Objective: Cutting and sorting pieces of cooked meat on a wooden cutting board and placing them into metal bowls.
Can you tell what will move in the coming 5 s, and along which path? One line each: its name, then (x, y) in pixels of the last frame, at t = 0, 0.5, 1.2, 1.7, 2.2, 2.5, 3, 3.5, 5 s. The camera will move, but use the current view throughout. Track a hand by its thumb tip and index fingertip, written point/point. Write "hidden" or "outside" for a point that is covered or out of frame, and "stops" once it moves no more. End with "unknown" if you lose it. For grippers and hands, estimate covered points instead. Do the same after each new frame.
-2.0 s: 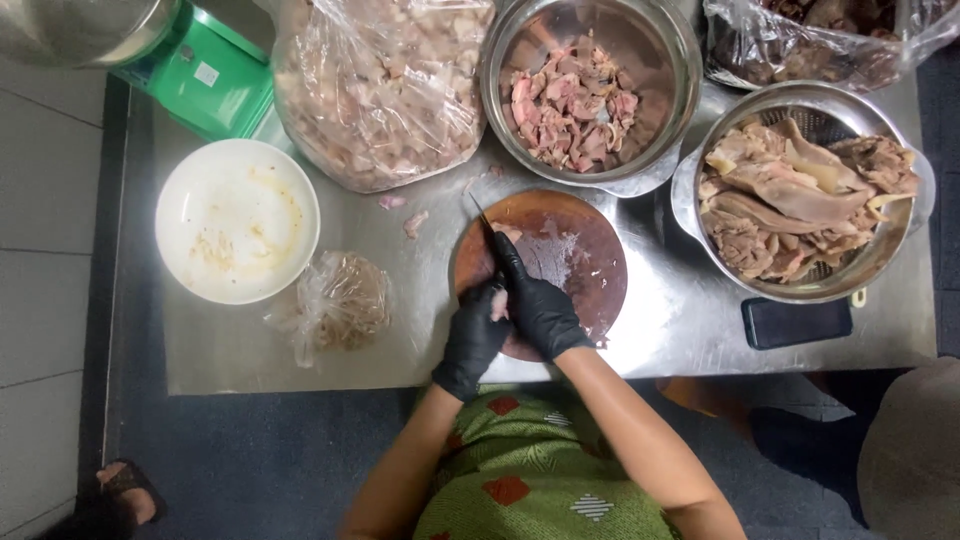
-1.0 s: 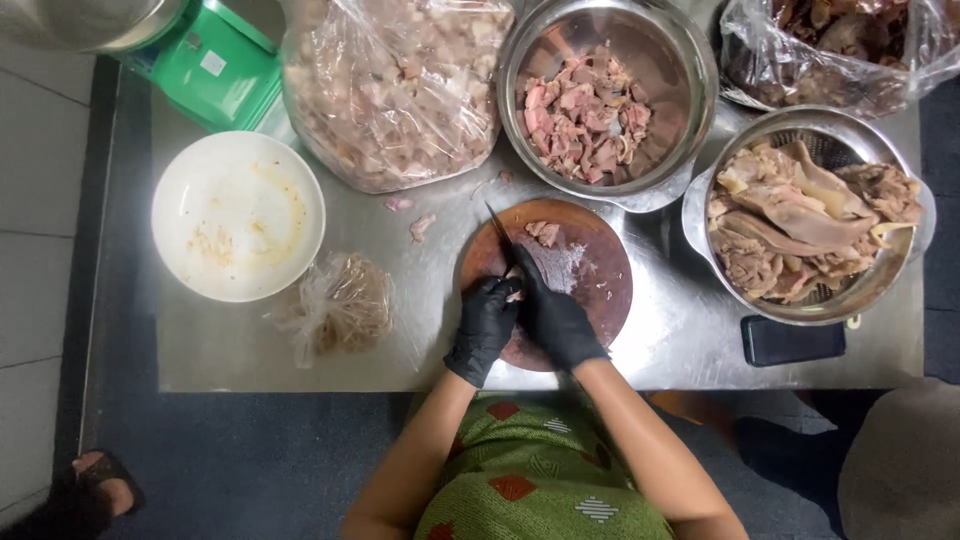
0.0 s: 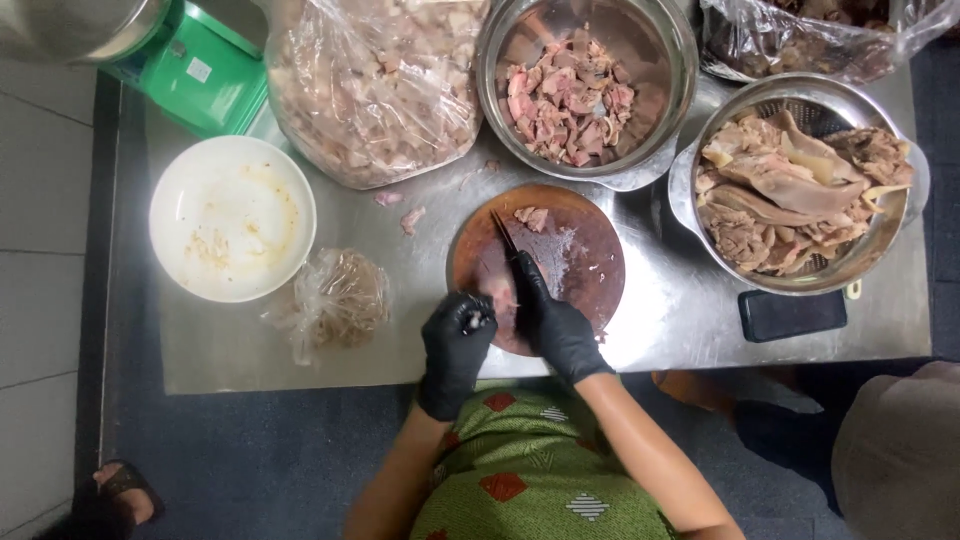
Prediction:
kitchen knife with black handle: (513, 253) (526, 294) (520, 283) (546, 297) (490, 251) (519, 283) (524, 302) (522, 302) (511, 306)
small pinkish piece of cooked meat: (494, 293) (505, 261) (493, 269) (503, 279) (499, 288) (473, 275) (494, 277) (498, 277) (488, 275)
left hand: (496, 311)/(496, 303) (502, 278)/(504, 261) (493, 276)/(491, 264) (505, 290)/(482, 261) (511, 291)/(507, 284) (488, 275)/(476, 264) (502, 281)/(479, 257) (509, 279)/(496, 260) (491, 278)/(476, 269)
right hand: (523, 323)/(524, 267) (551, 366)/(551, 323) (538, 351)/(537, 305) (570, 368)/(565, 315) (509, 311)/(504, 249) (545, 354)/(535, 298) (545, 380)/(549, 325) (552, 369)/(553, 341) (533, 381)/(533, 320)

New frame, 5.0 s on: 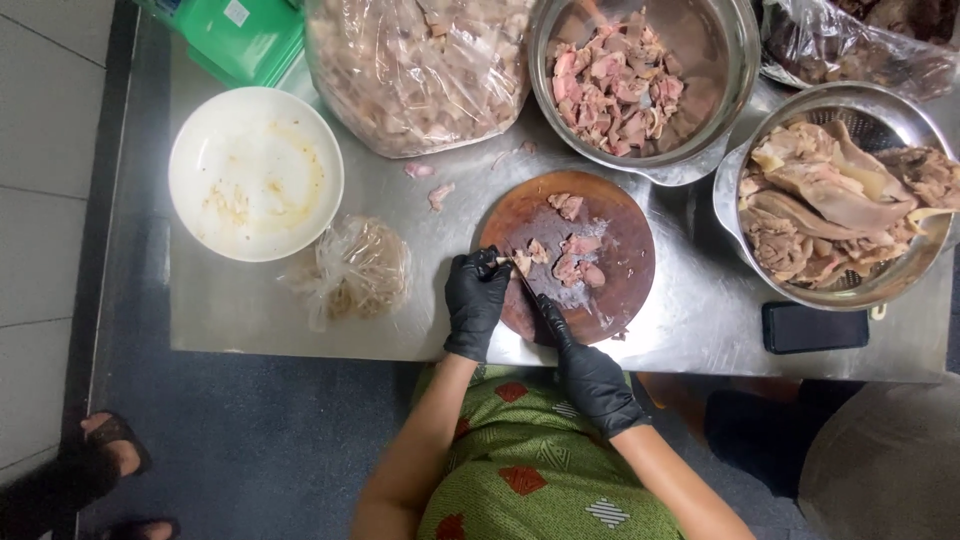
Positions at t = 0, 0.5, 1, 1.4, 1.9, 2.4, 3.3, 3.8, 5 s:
kitchen knife with black handle: (533, 295) (503, 241) (642, 272) (642, 260) (615, 255) (593, 262) (587, 261) (566, 228) (578, 234)
handful of sliced meat: (571, 252) (571, 252) (582, 261) (585, 271) (649, 32) hidden hidden hidden hidden
left hand: (513, 265)/(499, 255) (511, 274)/(506, 269) (593, 234)/(597, 210) (593, 282)/(587, 272) (663, 57)/(675, 33) (621, 89)/(642, 78) (645, 126)/(660, 54) (624, 83)/(643, 4) (733, 127)/(756, 93)
right hand: (549, 373)/(554, 311) (515, 307)/(519, 258) (638, 324)/(659, 273) (622, 306)/(638, 275) (605, 297)/(613, 274) (604, 312)/(594, 304) (594, 304)/(592, 303) (565, 300)/(574, 266) (587, 281)/(584, 252)

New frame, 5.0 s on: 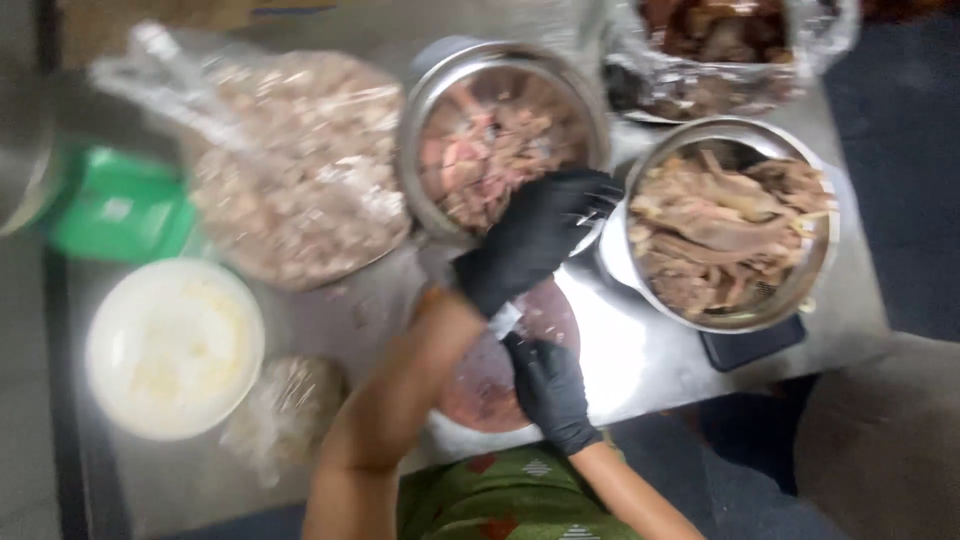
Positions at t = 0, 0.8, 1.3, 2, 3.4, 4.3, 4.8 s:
kitchen knife with black handle: (502, 318) (544, 334) (605, 403) (640, 390) (465, 322) (501, 375) (458, 347)
large flat slab of cooked meat: (718, 228) (756, 206) (707, 194) stops
small pink-brown chunk of meat: hidden hidden hidden (554, 329) (468, 335) (474, 329) (452, 350)
left hand: (595, 217)/(605, 185) (768, 207)/(739, 196) (780, 230)/(769, 225) (572, 356)/(565, 315) (483, 337)/(475, 339) (470, 339)/(461, 332) (451, 344)/(445, 348)
right hand: (522, 361)/(511, 336) (557, 381)/(564, 340) (623, 465)/(623, 430) (624, 454)/(620, 421) (500, 388)/(485, 341) (641, 401)/(622, 390) (502, 416)/(472, 376)

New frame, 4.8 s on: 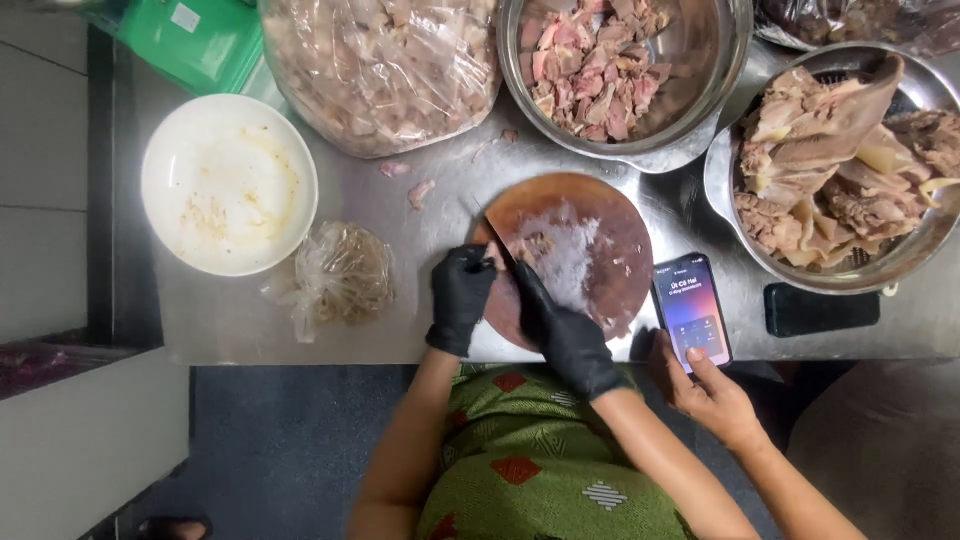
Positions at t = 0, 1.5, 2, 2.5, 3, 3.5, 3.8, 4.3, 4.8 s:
kitchen knife with black handle: (504, 252) (640, 280) (614, 249) (607, 255) (600, 257) stops
small pink-brown chunk of meat: (495, 256) (561, 224) hidden hidden hidden hidden hidden hidden hidden
left hand: (495, 249)/(487, 253) (553, 231)/(564, 211) (587, 39)/outside (624, 10)/(614, 18) (677, 51)/(669, 63) (614, 97)/(628, 85) (653, 12)/(621, 23) (644, 61)/(637, 39) (668, 13)/(640, 28)
right hand: (537, 329)/(516, 282) (610, 339)/(650, 299) (583, 318)/(624, 278) (586, 316)/(618, 273) stops

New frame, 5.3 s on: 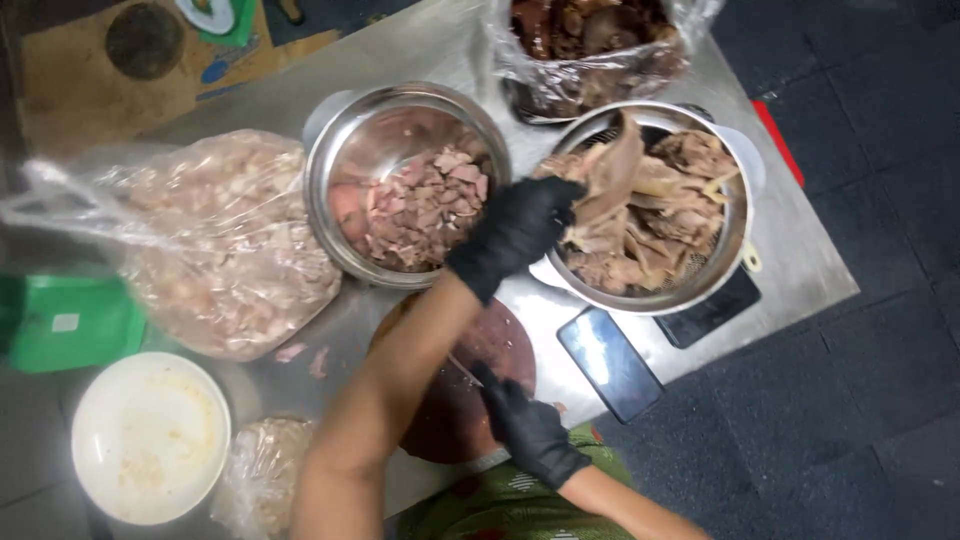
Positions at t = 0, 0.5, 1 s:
kitchen knife with black handle: (466, 370) (421, 357) (472, 357)
elongated chunk of cooked meat: hidden (612, 231) (513, 261)
left hand: (562, 216)/(582, 194) (613, 258)/(616, 262) (530, 275)/(524, 236)
right hand: (506, 415)/(477, 370) (480, 393)/(475, 369) (484, 399)/(483, 359)

